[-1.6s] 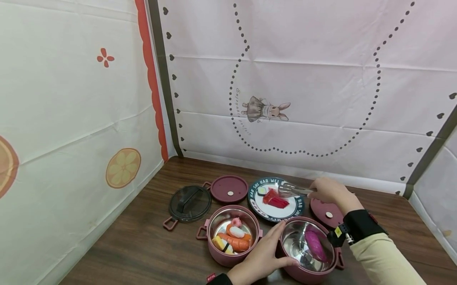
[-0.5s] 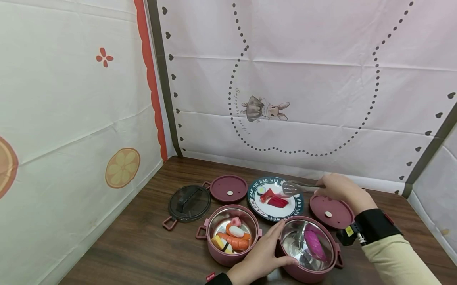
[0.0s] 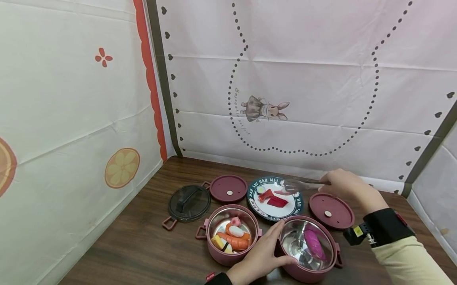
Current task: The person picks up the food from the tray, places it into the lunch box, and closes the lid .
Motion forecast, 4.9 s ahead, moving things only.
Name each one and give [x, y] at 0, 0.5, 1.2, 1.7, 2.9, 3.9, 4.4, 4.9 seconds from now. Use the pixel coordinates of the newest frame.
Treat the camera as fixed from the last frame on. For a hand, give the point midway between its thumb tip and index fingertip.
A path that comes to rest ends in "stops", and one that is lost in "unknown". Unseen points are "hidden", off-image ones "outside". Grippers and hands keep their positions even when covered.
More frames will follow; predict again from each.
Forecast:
metal tongs: [315, 186] [329, 186] [344, 206] [347, 211] [335, 203] [311, 188] [302, 188] [289, 189]
pink and white nigiri sushi: [285, 192] [290, 191] [297, 211] [297, 218] [301, 252] stops
right hand: [308, 189] [321, 189] [338, 207] [339, 214] [326, 205] [308, 190] [298, 186] [286, 187]

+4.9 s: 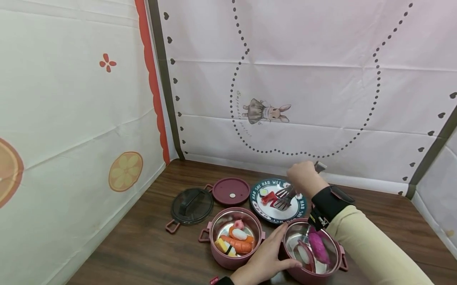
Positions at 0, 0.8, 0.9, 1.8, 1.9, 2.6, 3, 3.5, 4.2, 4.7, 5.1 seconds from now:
metal tongs: [292, 191] [295, 192] [296, 191] [310, 180] [312, 181] [329, 205] [328, 219] [324, 213] [315, 194] [300, 187] [289, 187]
dark red tuna slice: [281, 204] [282, 206] [284, 207] [291, 197] [293, 199] [308, 223] [308, 238] [302, 236] stops
right hand: [289, 189] [291, 189] [293, 188] [308, 178] [311, 177] [329, 202] [328, 213] [323, 210] [318, 186] [298, 182] [286, 178]

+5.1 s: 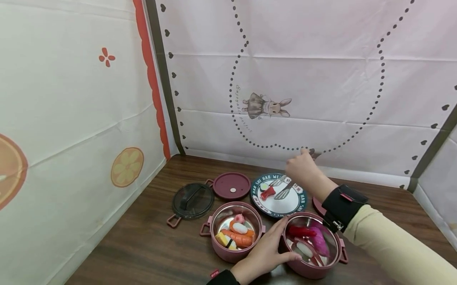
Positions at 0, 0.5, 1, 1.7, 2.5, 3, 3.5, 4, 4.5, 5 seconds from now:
metal tongs: [288, 184] [279, 182] [278, 182] [293, 181] [314, 176] [332, 189] [335, 202] [331, 200] [321, 184] [309, 179]
small red meat piece: [268, 193] [268, 193] [266, 193] [277, 193] [291, 196] [296, 213] [306, 261] stops
right hand: [285, 174] [278, 177] [277, 177] [289, 178] [312, 174] [327, 190] [328, 207] [326, 202] [314, 187] [299, 181]

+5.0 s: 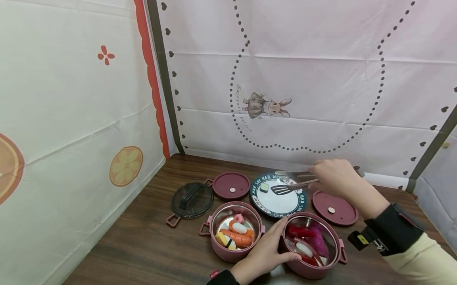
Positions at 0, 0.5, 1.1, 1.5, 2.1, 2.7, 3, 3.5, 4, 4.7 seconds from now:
metal tongs: [309, 179] [296, 179] [288, 181] [286, 182] [287, 185] [291, 183] [300, 181] [318, 189] [335, 213] [338, 232]
cucumber maki roll: [264, 188] [264, 188] [264, 188] [264, 188] [264, 188] [266, 187] [270, 184] [282, 187] [292, 208] [290, 230]
right hand: [299, 181] [288, 182] [281, 184] [280, 186] [279, 186] [283, 185] [289, 183] [308, 190] [325, 215] [328, 232]

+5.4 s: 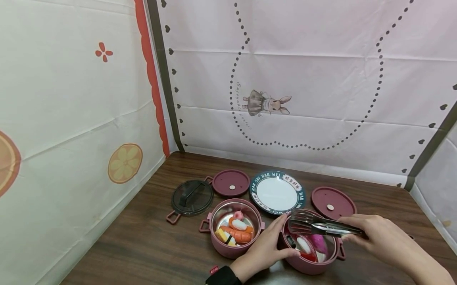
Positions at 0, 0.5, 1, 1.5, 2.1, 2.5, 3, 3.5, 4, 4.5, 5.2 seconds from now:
metal tongs: [338, 229] [337, 227] [336, 226] [357, 219] [379, 233] [383, 242] [383, 249] [383, 251] [374, 247] stops
right hand: [326, 229] [326, 229] [329, 228] [352, 224] [372, 236] [375, 243] [377, 255] [376, 256] [359, 227] [333, 215] [323, 221]

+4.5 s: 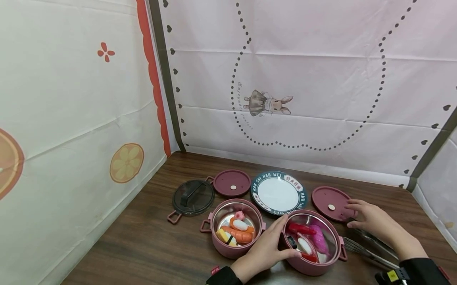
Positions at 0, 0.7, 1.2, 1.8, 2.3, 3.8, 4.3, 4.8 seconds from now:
maroon lunch box lid: [334, 204] [333, 202] [331, 202] [328, 198] [326, 203] [311, 232] stops
right hand: [334, 215] [325, 222] [324, 215] [325, 212] [324, 221] [323, 251] stops

